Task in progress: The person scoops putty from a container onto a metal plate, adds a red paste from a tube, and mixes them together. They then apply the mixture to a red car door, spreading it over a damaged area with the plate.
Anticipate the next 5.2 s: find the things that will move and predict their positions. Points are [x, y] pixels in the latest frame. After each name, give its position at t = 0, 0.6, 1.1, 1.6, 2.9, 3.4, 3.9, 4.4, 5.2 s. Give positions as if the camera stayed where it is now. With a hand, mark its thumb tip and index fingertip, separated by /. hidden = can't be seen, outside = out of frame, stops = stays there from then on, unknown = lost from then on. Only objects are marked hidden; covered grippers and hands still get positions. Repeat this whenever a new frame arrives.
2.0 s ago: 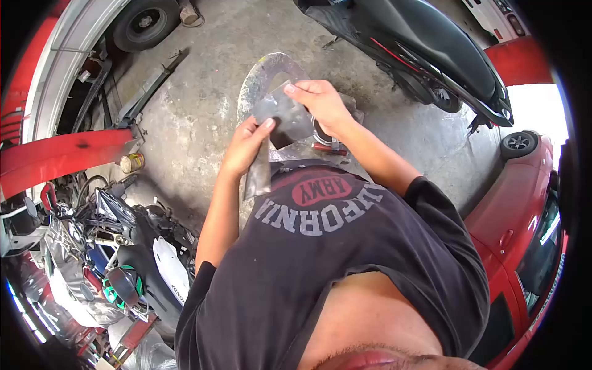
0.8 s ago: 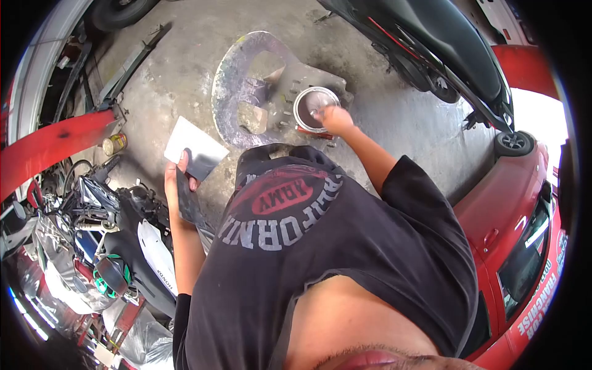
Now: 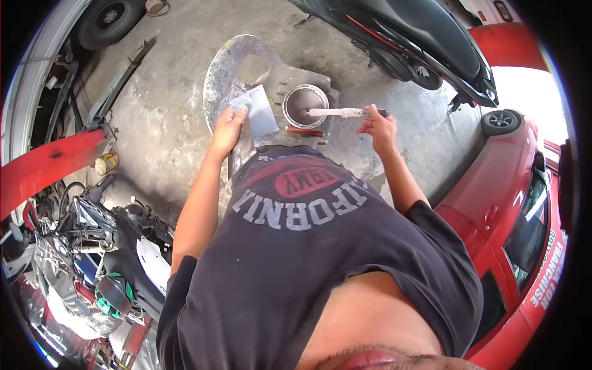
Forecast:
shiny metal mixing plate: [255, 111] [287, 100] [290, 101] [288, 99] [230, 132] [253, 115] [287, 96] [283, 97] [287, 87]
dark metal scraper plate: [230, 157] [249, 140] [259, 115] [263, 124] [211, 175] [237, 156] [267, 119] [257, 112] [260, 113]
long putty-coated knife: [348, 113] [394, 122] [357, 129] [360, 144] [314, 106] [345, 115] [386, 110] [342, 127] [383, 113]
left hand: [244, 107]/[247, 106] [279, 92]/[284, 93] [282, 90]/[284, 103] [281, 89]/[282, 96] [214, 131]/[223, 133] [242, 110]/[249, 111] [279, 86]/[284, 90] [277, 89]/[284, 84] [276, 82]/[279, 88]
right hand: [372, 105]/[366, 108] [456, 137]/[435, 129] [391, 157]/[387, 144] [396, 184]/[394, 161] [309, 105]/[312, 102] [370, 110]/[367, 114] [443, 116]/[428, 114] [381, 166]/[372, 148] [447, 156]/[443, 135]

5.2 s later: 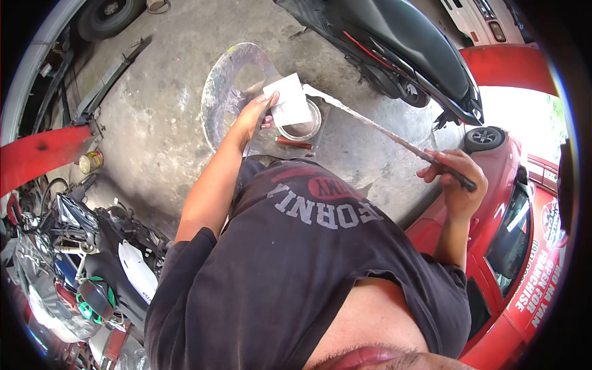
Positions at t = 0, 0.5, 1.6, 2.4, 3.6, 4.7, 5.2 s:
shiny metal mixing plate: [288, 100] [264, 114] [169, 166] [120, 162] [112, 152] [131, 139] [138, 136]
dark metal scraper plate: [260, 123] [234, 142] [144, 203] [111, 194] [103, 191] [122, 178] [127, 177]
long putty-coated knife: [387, 133] [355, 122] hidden hidden hidden hidden hidden
red paste tube: [294, 142] [294, 142] [305, 151] [241, 180] [149, 163] [182, 178] [192, 190]
left hand: [278, 93]/[280, 100] [254, 108]/[252, 116] [148, 151]/[167, 156] [106, 159]/[120, 162] [98, 150]/[109, 151] [118, 132]/[129, 135] [124, 125]/[138, 127]
right hand: [441, 173]/[438, 155] [370, 125]/[366, 118] [311, 155]/[313, 154] [247, 184]/[244, 172] [143, 173]/[144, 158] [169, 171]/[173, 158] [178, 175]/[184, 173]

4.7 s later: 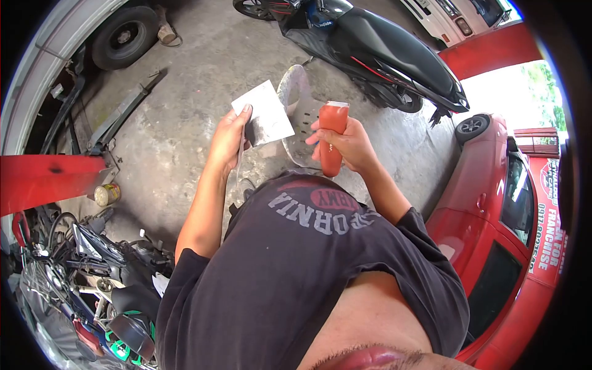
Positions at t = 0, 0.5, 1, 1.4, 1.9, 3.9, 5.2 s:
shiny metal mixing plate: [264, 113] [284, 106] [293, 110] [296, 113] [300, 112] [280, 117] [345, 102]
dark metal scraper plate: [240, 154] [259, 146] [268, 147] [271, 149] [282, 159] [268, 154] [342, 224]
red paste tube: [332, 138] [340, 147] [341, 153] [342, 157] [341, 157] [328, 153] [328, 153]
left hand: [251, 104]/[256, 111] [274, 94]/[281, 100] [282, 99]/[291, 102] [286, 103]/[295, 104] [289, 104]/[297, 103] [270, 103]/[282, 114] [335, 90]/[347, 109]
right hand: [319, 134]/[316, 126] [325, 137]/[323, 139] [327, 140]/[324, 145] [328, 140]/[327, 149] [330, 138]/[326, 145] [328, 166]/[327, 170] [359, 245]/[363, 240]

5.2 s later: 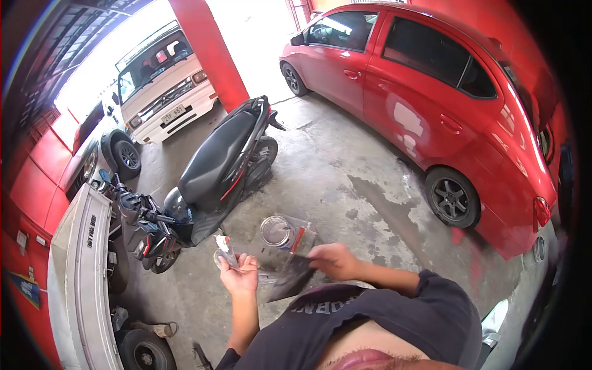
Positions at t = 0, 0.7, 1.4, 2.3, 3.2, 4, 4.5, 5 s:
shiny metal mixing plate: [226, 252] [290, 258] [244, 266] [240, 268] [256, 280] [283, 275] [299, 281] [280, 276]
dark metal scraper plate: [290, 278] [415, 273] [359, 317] [382, 288] [342, 244] [307, 268] [323, 286] [308, 276]
left hand: [218, 255]/[229, 252] [273, 258]/[288, 252] [232, 265]/[242, 260] [228, 268]/[238, 263] [244, 267]/[261, 262] [271, 265]/[282, 260] [296, 268]/[299, 269] [272, 262]/[280, 262]
right hand: [314, 265]/[309, 263] [412, 265]/[412, 258] [373, 318]/[370, 310] [391, 289]/[388, 282] [352, 238]/[349, 235] [313, 254]/[316, 259] [290, 250]/[290, 251] [317, 255]/[323, 258]

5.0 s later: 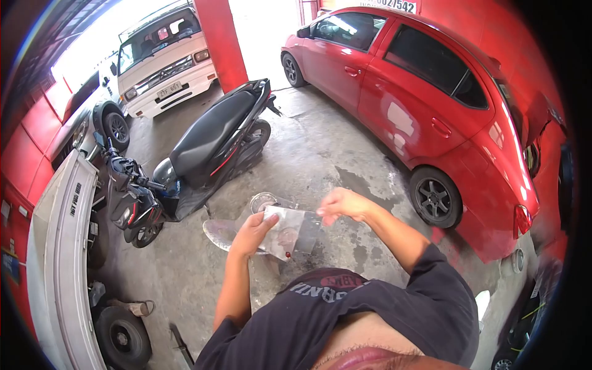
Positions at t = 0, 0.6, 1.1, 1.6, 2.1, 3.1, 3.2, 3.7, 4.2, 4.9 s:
shiny metal mixing plate: [282, 232] [312, 236] [286, 232] [310, 237] [283, 222] [287, 220] [286, 220] [287, 220] [301, 217] [298, 213]
dark metal scraper plate: [309, 234] [336, 243] [312, 236] [334, 242] [325, 208] [358, 195] [361, 205] [347, 215] [324, 228] [326, 230]
left hand: [276, 216]/[282, 219] [311, 224]/[308, 227] [282, 219]/[285, 221] [310, 223]/[307, 227] [277, 207]/[287, 208] [268, 212]/[281, 206] [268, 213]/[283, 206] [272, 211]/[278, 205] [295, 206]/[295, 206] [283, 207]/[290, 206]
right hand: [319, 213]/[324, 217] [304, 201]/[302, 201] [319, 215]/[322, 217] [327, 200]/[324, 199] [343, 215]/[345, 219] [358, 206]/[363, 190] [358, 213]/[357, 201] [357, 230]/[340, 212] [341, 244]/[317, 234] [348, 249]/[323, 243]

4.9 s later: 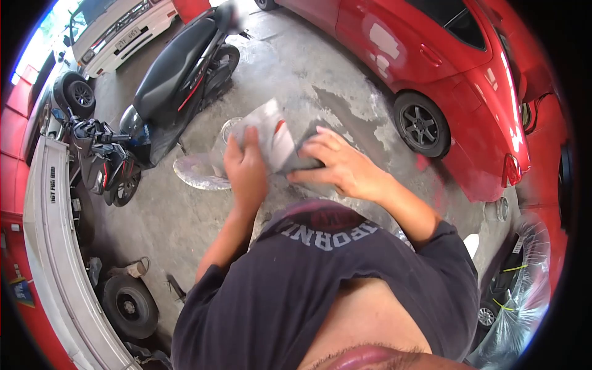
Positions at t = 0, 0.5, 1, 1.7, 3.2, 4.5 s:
shiny metal mixing plate: [265, 137] [277, 145] [275, 152] [253, 137] [254, 161] [249, 143]
dark metal scraper plate: [303, 155] [310, 138] [329, 127] [290, 147] [306, 136] [288, 152]
left hand: [246, 131]/[255, 129] [258, 137]/[262, 130] [255, 137]/[263, 129] [241, 140]/[248, 136] [236, 149]/[244, 139] [236, 146]/[242, 142]
right hand: [332, 178]/[300, 172] [332, 167]/[303, 155] [341, 162]/[310, 145] [317, 174]/[283, 168] [327, 158]/[292, 149] [318, 177]/[282, 174]

